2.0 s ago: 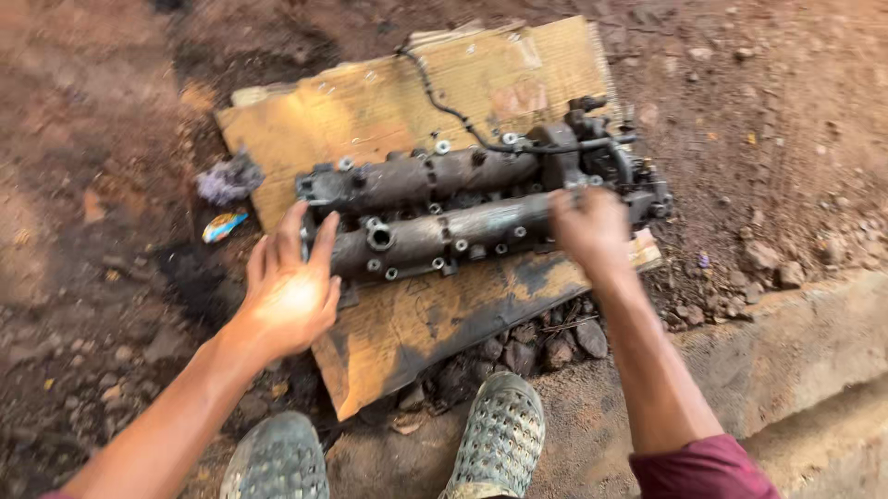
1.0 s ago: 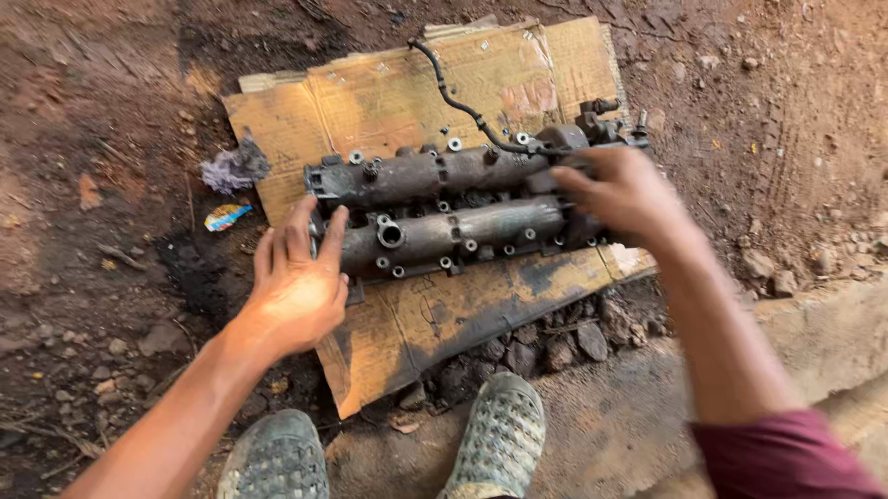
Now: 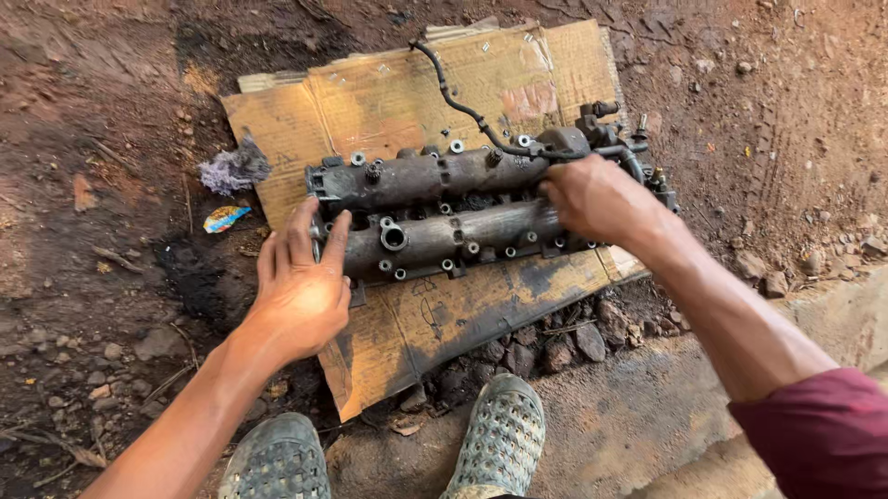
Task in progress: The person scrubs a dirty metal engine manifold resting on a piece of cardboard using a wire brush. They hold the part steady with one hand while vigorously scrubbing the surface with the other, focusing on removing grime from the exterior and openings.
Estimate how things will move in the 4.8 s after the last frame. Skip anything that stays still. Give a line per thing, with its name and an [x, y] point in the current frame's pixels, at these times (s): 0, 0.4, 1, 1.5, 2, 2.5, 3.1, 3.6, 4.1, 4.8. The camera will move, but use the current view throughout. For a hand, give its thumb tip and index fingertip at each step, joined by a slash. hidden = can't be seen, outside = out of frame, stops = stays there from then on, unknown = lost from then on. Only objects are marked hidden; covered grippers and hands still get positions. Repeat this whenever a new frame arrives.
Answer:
small flat metal scrubbing tool: [521, 197] [511, 201] [502, 190] [548, 186] [524, 192] [500, 199] [543, 206] hidden hidden [548, 205]
left hand: [341, 281]/[335, 212] [341, 278]/[335, 210] [340, 280]/[339, 210] [340, 282]/[340, 211] [348, 279]/[338, 205] [370, 316]/[357, 187] [340, 297]/[356, 189] stops
right hand: [527, 186]/[530, 199] [530, 176]/[533, 194] [525, 171]/[536, 185] [530, 171]/[533, 164] [522, 174]/[538, 178] [516, 179]/[530, 193] [557, 204]/[568, 219] [571, 243]/[565, 217] [572, 224]/[572, 212] [564, 180]/[582, 191]

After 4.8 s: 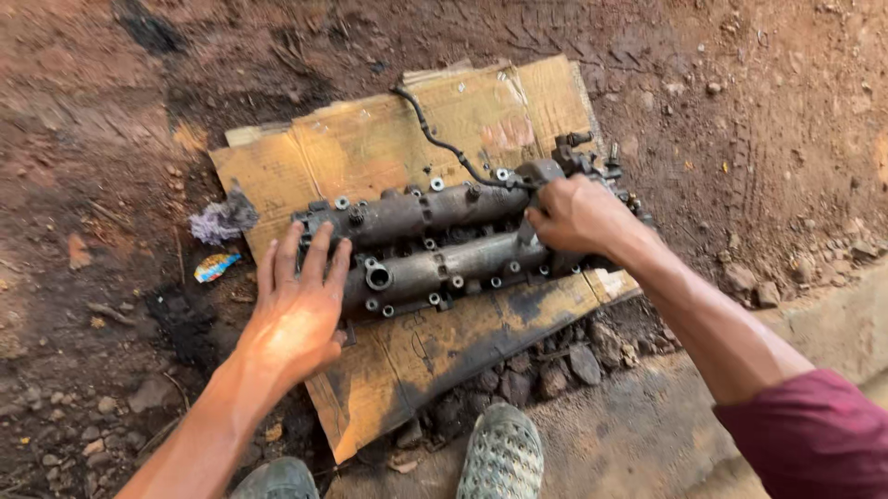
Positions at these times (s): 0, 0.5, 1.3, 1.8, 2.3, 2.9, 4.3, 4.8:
small flat metal scrubbing tool: [527, 230] [524, 253] [549, 255] [566, 256] [565, 261] [555, 265] hidden [545, 276]
right hand: [540, 206]/[560, 214] [545, 229]/[558, 249] [552, 260]/[551, 268] [556, 274]/[554, 275] [560, 280]/[559, 275] [547, 282]/[545, 281] [536, 290]/[534, 295] [539, 290]/[536, 296]

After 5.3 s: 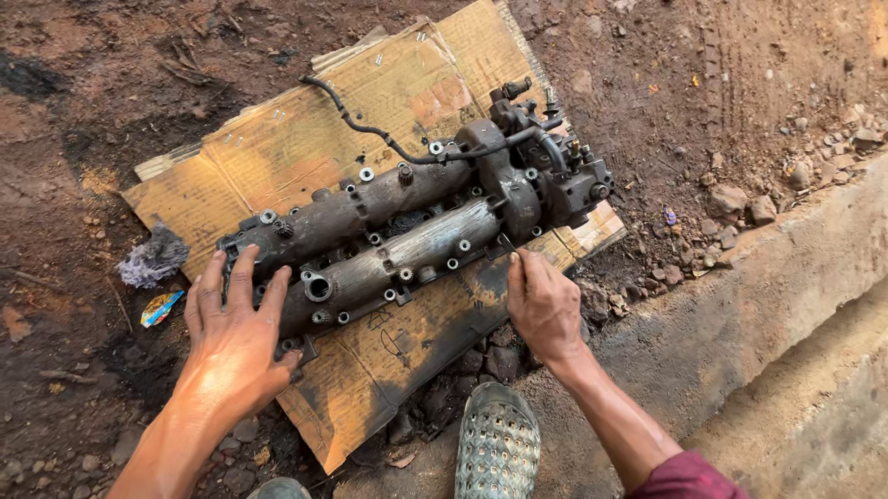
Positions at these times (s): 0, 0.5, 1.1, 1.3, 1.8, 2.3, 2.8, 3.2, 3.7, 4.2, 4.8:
small flat metal scrubbing tool: [506, 244] [490, 251] [492, 252] [493, 253] [479, 261] [485, 251] [475, 258] [454, 275] [422, 274] [445, 247] [474, 213]
right hand: [504, 262]/[506, 260] [505, 261]/[504, 263] [488, 266]/[489, 276] [489, 267]/[489, 281] [490, 271]/[488, 286] [491, 261]/[491, 283] [487, 264]/[480, 287] [473, 280]/[472, 301] [441, 272]/[448, 285] [448, 267]/[454, 282] [480, 218]/[480, 218]

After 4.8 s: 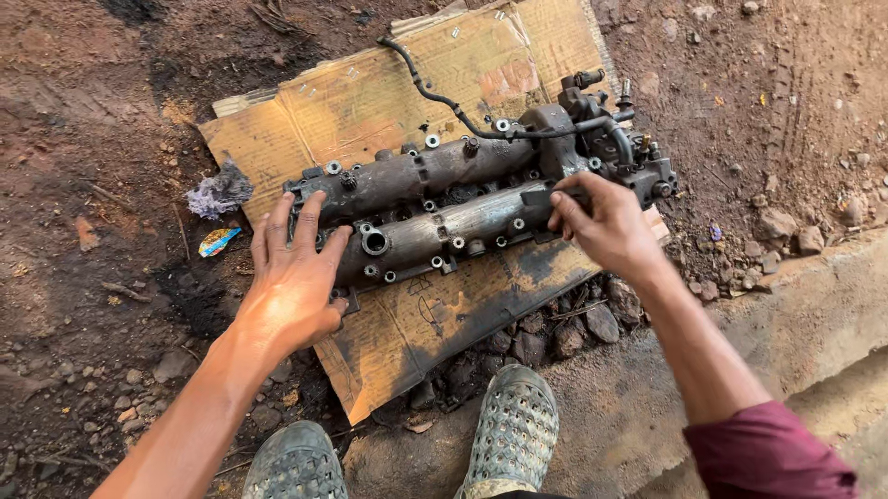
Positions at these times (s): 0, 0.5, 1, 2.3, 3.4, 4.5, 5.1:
small flat metal scrubbing tool: [538, 198] [526, 206] [508, 201] hidden [486, 200] [509, 186] [509, 183]
right hand: [545, 204]/[543, 204] [537, 206]/[537, 204] [515, 201]/[517, 196] [483, 168]/[491, 174] [477, 215]/[478, 198] [485, 206]/[489, 210] [501, 195]/[507, 190]

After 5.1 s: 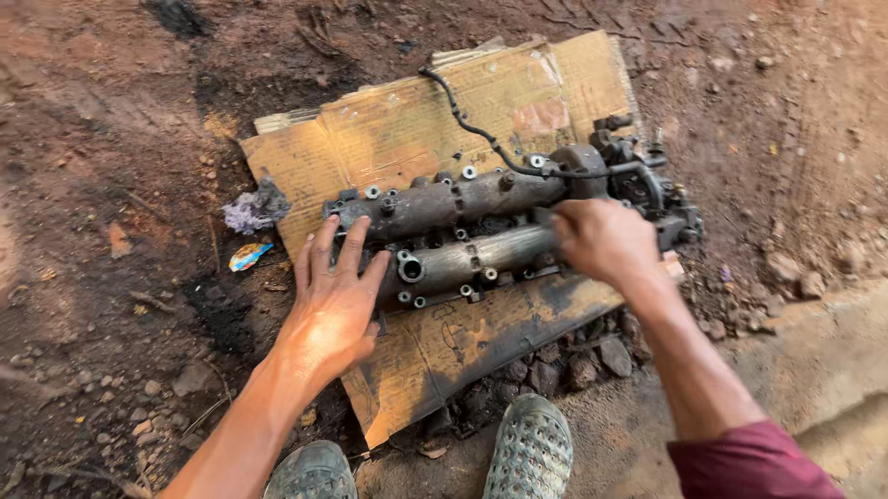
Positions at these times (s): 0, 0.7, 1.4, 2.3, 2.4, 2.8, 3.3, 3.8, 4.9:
small flat metal scrubbing tool: [545, 218] [542, 218] hidden [485, 237] [485, 240] [484, 248] [483, 259] [482, 270] [456, 306]
right hand: [538, 230]/[542, 224] [525, 239]/[529, 225] [483, 249]/[490, 253] [464, 262]/[464, 244] [451, 276]/[449, 253] [462, 279]/[461, 251] [466, 303]/[466, 271] [473, 304]/[475, 273] [452, 294]/[461, 293]

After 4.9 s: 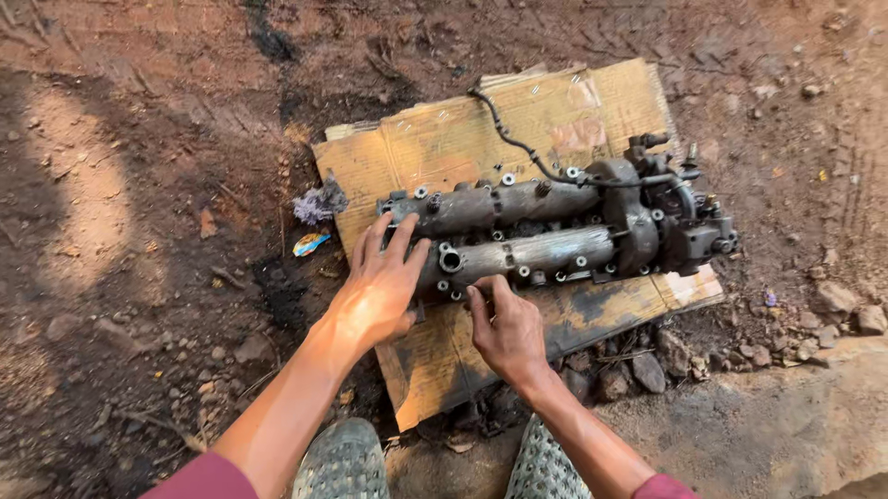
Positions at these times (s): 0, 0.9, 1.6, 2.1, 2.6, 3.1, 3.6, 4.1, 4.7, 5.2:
left hand: [407, 318]/[422, 237] [425, 318]/[399, 232] [425, 320]/[396, 234] [424, 315]/[398, 233] stops
right hand: [483, 285]/[492, 285] [450, 260]/[472, 271] [457, 271]/[454, 254] [468, 275]/[439, 260] [456, 296]/[434, 265] [455, 284]/[437, 262] [438, 242]/[439, 230] [439, 246]/[438, 237] [427, 244]/[426, 232] [430, 287]/[425, 273]

